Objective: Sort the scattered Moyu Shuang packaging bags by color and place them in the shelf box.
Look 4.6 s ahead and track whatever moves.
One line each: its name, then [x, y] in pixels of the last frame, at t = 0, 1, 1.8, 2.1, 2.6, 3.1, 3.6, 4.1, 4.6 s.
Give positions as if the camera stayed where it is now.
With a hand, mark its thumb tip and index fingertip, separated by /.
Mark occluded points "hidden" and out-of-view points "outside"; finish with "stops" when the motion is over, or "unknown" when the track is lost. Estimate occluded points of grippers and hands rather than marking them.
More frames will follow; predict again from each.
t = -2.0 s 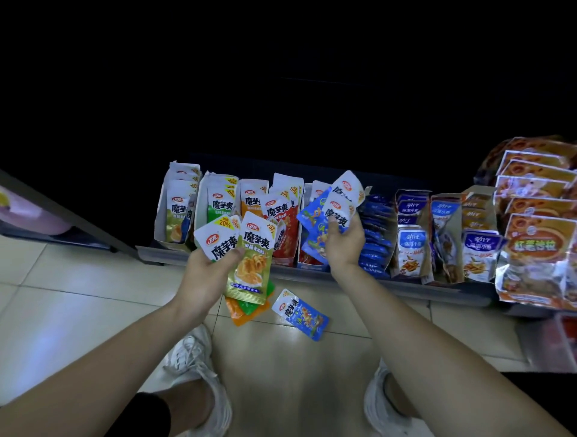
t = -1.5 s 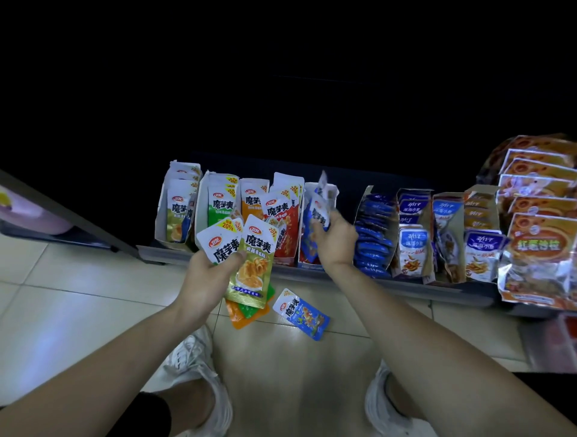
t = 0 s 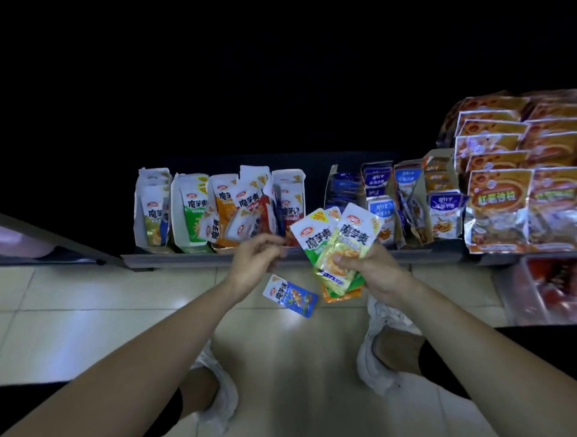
single blue snack packet: [290, 296] [300, 303] [286, 233] hidden hidden hidden hidden hidden hidden
bunch of snack packets with yellow front: [341, 250] [363, 273] [363, 246] [363, 249] [346, 244] [349, 239] [350, 229] [328, 237] [346, 244]
red snack packet: [292, 212] [292, 212] [292, 212] [292, 212] [292, 212] [291, 220] [291, 220] [316, 247] [344, 248]
left hand: [278, 250]/[284, 245] [292, 302]/[287, 305] [277, 210]/[282, 176] [284, 209]/[295, 174] [291, 213]/[297, 186] [285, 201]/[284, 202] [277, 198]/[279, 198] [307, 209]/[310, 208] [295, 201]/[296, 181]
right hand: [332, 261]/[332, 247] [355, 280]/[357, 266] [353, 251]/[358, 240] [352, 254]/[357, 244] [335, 252]/[339, 245] [336, 243]/[343, 234] [339, 235]/[343, 226] [309, 248]/[315, 236] [337, 244]/[348, 239]

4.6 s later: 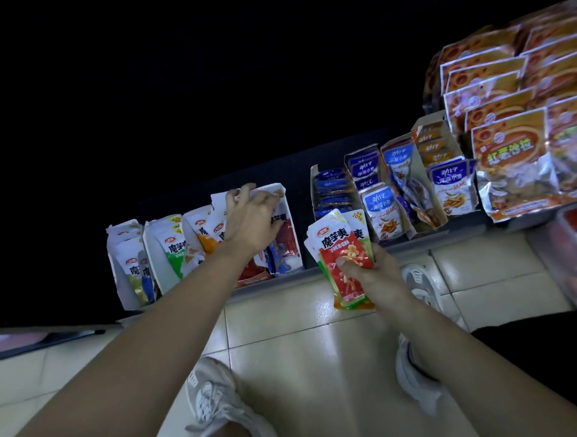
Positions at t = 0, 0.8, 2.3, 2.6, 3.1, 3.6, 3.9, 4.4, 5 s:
bunch of snack packets with yellow front: [346, 256] [353, 250] [320, 253] [297, 297] [286, 368] [265, 386] [260, 425] [282, 344] [312, 300]
red snack packet: [345, 261] [349, 250] [318, 251] [284, 288] [278, 335] [257, 346] [250, 374] [166, 292] [228, 259]
red snack packet: [285, 236] [280, 237] [257, 304] [249, 359] [229, 436] outside outside [101, 360] [208, 281]
left hand: [279, 219]/[276, 196] [262, 222]/[266, 221] [230, 233]/[240, 233] [226, 290]/[228, 290] [254, 352]/[244, 336] [223, 342]/[195, 311] [204, 341]/[195, 347] [117, 307]/[114, 319] [224, 267]/[225, 269]
right hand: [336, 260]/[347, 250] [341, 250]/[351, 240] [315, 255]/[316, 243] [278, 313]/[282, 292] [265, 388]/[272, 344] [251, 403]/[246, 367] [237, 430]/[237, 389] [275, 356]/[281, 337] [306, 310]/[312, 293]

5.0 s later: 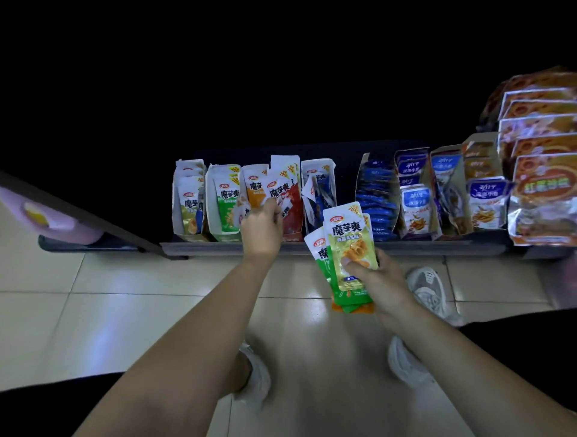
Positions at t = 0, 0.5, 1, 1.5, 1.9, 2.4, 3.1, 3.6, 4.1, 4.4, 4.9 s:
bunch of snack packets with yellow front: [347, 256] [355, 252] [356, 238] [351, 230] [282, 239] [166, 187] [232, 171] [231, 176] [255, 160] [262, 158] [266, 157]
red snack packet: [279, 209] [293, 221] [293, 213] [284, 210] hidden hidden hidden hidden hidden hidden hidden
red snack packet: [276, 212] [291, 224] [291, 216] [281, 213] hidden hidden hidden hidden hidden hidden hidden
green snack packet: hidden hidden hidden hidden hidden [114, 194] [182, 180] [198, 189] [173, 180] [198, 199] [211, 192]
left hand: [272, 216]/[274, 217] [300, 225]/[295, 214] [298, 212]/[295, 201] [291, 216]/[286, 200] [279, 248]/[274, 235] [172, 204]/[157, 183] [186, 179]/[190, 173] [199, 189]/[202, 185] [174, 180]/[176, 179] [214, 207]/[203, 199] [226, 193]/[220, 172]
right hand: [341, 262]/[347, 252] [347, 258]/[352, 249] [350, 245]/[351, 236] [347, 232]/[342, 225] [280, 253]/[270, 239] [158, 193]/[181, 187] [226, 183]/[228, 176] [224, 187]/[228, 168] [251, 167]/[257, 155] [258, 164]/[266, 152] [261, 165]/[269, 154]

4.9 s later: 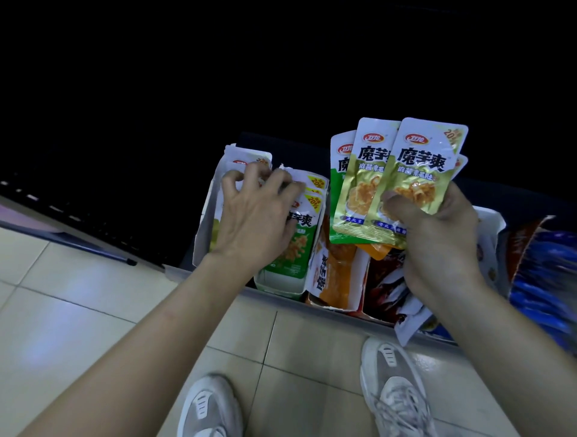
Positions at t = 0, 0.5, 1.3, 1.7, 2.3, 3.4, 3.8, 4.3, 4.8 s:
bunch of snack packets with yellow front: [397, 183] [397, 186] [392, 187] [369, 186] [427, 183] [383, 197] [407, 196] [421, 196] [414, 202]
green snack packet: [296, 236] [282, 265] [253, 247] [286, 255] [286, 255] hidden hidden hidden hidden
green snack packet: [341, 187] [341, 189] [334, 190] [307, 193] [278, 221] hidden hidden hidden hidden
orange snack packet: hidden hidden hidden hidden [393, 173] [331, 221] [335, 195] [331, 271] [331, 271]
orange snack packet: hidden hidden hidden hidden hidden hidden hidden [363, 217] [343, 194]
left hand: [292, 217]/[293, 182] [265, 247]/[274, 260] [216, 239]/[212, 232] [280, 192]/[260, 160] [257, 215]/[249, 223] [358, 217]/[360, 207] [333, 210]/[309, 213] [331, 207]/[322, 192] [348, 210]/[328, 217]
right hand: [386, 195]/[401, 178] [389, 195]/[403, 176] [384, 198]/[398, 177] [369, 204]/[374, 176] [401, 194]/[420, 174] [375, 218]/[362, 197] [395, 208]/[387, 193] [415, 207]/[402, 195] [398, 210]/[399, 195]

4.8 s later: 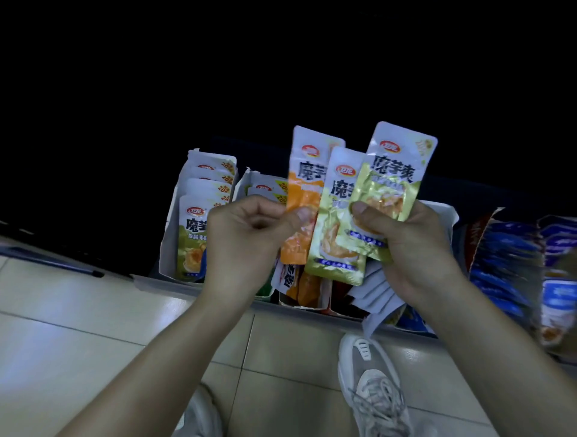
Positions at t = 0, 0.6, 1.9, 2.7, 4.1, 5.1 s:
bunch of snack packets with yellow front: [371, 200] [377, 187] [258, 218] [254, 221] [274, 182] [158, 163]
orange snack packet: [305, 195] [296, 275] stops
bunch of green and red snack packets: hidden hidden hidden [172, 253] [199, 233] [160, 253]
left hand: [306, 210]/[289, 218] [199, 213]/[192, 183] [208, 227]/[201, 171] [176, 246]/[172, 235] [208, 240]/[198, 230] [159, 252]/[155, 239]
right hand: [356, 209]/[359, 193] [354, 194]/[366, 179] [267, 216]/[263, 210] [262, 218]/[262, 209] [287, 183]/[281, 185] [196, 169]/[187, 157]

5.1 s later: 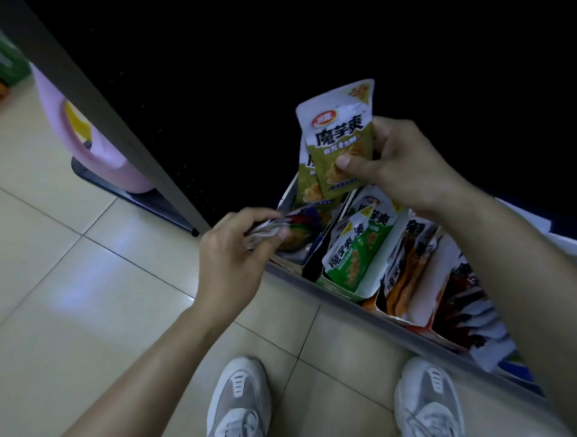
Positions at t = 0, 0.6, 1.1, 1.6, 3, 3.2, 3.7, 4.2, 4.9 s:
bunch of snack packets with yellow front: [334, 142] [309, 190] [309, 190] [309, 190] [309, 190] [309, 190] hidden hidden hidden
pair of blue snack packets: [308, 221] [308, 221] [308, 221] [308, 221] [322, 239] [335, 244] [359, 218] [404, 202] [527, 210]
bunch of green and red snack packets: [281, 229] [277, 232] [276, 231] [274, 224] [257, 232] [264, 224] [278, 207] [295, 141] [342, 182]
left hand: [281, 228]/[280, 215] [288, 231]/[279, 211] [278, 218]/[261, 205] [272, 211]/[263, 204] [248, 235]/[247, 220] [248, 242]/[248, 217] [263, 198]/[268, 205] [250, 108]/[256, 118] [281, 143]/[292, 152]
right hand: [340, 155]/[335, 142] [334, 158]/[343, 125] [327, 230]/[323, 219] [345, 193]/[345, 189] [361, 217]/[364, 212] [374, 222]/[380, 211] [390, 216]/[409, 185] [430, 209]/[431, 203] [528, 221]/[530, 205]

